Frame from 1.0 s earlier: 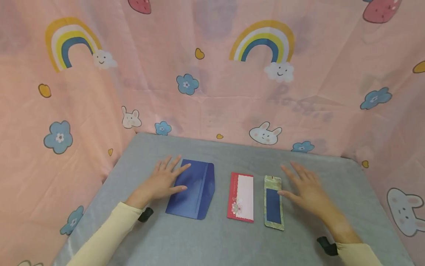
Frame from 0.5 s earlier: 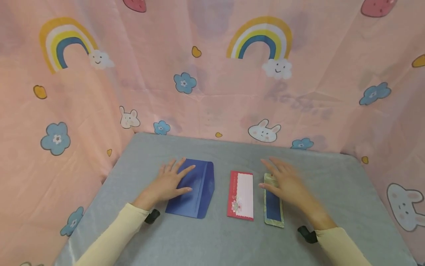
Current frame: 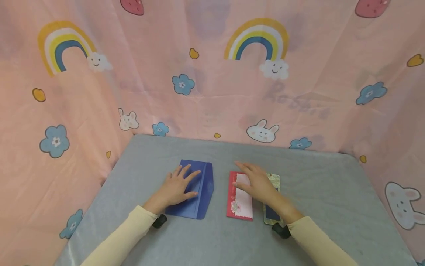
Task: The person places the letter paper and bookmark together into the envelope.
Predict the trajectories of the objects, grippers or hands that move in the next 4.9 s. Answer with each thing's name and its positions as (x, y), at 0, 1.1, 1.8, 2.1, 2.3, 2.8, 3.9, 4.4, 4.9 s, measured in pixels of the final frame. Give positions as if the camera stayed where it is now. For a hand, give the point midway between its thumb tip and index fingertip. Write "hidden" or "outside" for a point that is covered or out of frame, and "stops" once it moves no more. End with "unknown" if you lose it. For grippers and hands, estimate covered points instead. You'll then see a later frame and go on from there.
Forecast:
right hand: (240, 173) (215, 177) (214, 177) (215, 178) (214, 177) (212, 177) (212, 178) (212, 176) (218, 172)

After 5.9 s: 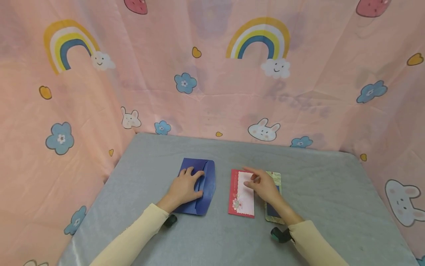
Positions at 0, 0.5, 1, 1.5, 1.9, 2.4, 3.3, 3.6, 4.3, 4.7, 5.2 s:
red and white letter paper: (242, 194) (242, 194) (242, 194) (242, 193) (242, 194) (241, 194) (240, 189) (237, 188) (224, 186) (218, 187) (216, 188)
right hand: (250, 175) (253, 181) (253, 184) (253, 185) (253, 185) (253, 185) (251, 179) (249, 177) (235, 176) (229, 177) (227, 178)

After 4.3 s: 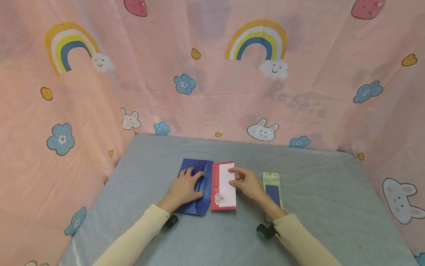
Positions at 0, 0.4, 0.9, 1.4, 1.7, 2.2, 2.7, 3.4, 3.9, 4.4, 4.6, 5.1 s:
red and white letter paper: (224, 186) (218, 187) (215, 188) (213, 187) (211, 186) (209, 186) (207, 185) (205, 185) stops
right hand: (235, 176) (229, 177) (227, 178) (225, 178) (223, 177) (221, 176) (218, 176) (215, 176) (217, 173) (216, 173) stops

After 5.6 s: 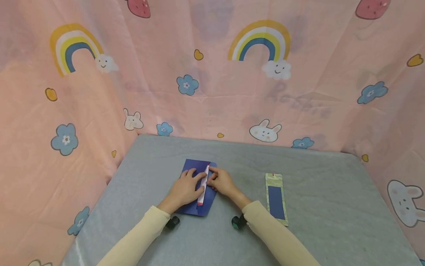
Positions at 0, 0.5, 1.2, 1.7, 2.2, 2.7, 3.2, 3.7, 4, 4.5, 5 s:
right hand: (214, 173) (214, 174) (212, 175) (211, 175) (215, 174) (221, 169) (237, 173) (268, 176) (278, 179) (278, 183) (278, 184)

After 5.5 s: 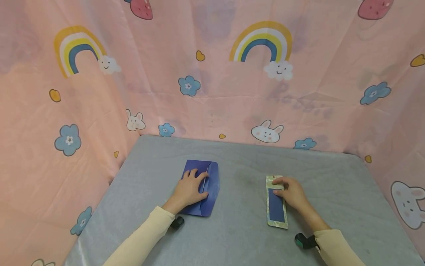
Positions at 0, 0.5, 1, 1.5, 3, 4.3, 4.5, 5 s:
green and blue bookmark: (276, 202) (276, 201) (276, 200) (276, 200) (268, 202) (265, 199) (262, 195) (257, 190)
right hand: (278, 187) (278, 186) (278, 185) (278, 184) (269, 186) (268, 190) (266, 186) (261, 182)

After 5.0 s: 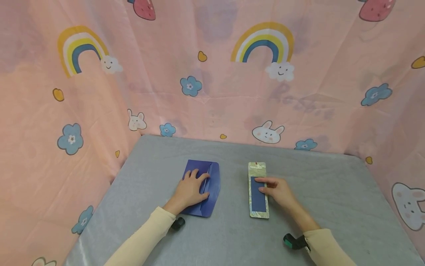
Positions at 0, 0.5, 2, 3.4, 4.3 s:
green and blue bookmark: (258, 190) (246, 187) (219, 188) (210, 186) (209, 187)
right hand: (262, 183) (252, 183) (228, 184) (219, 178) (223, 172)

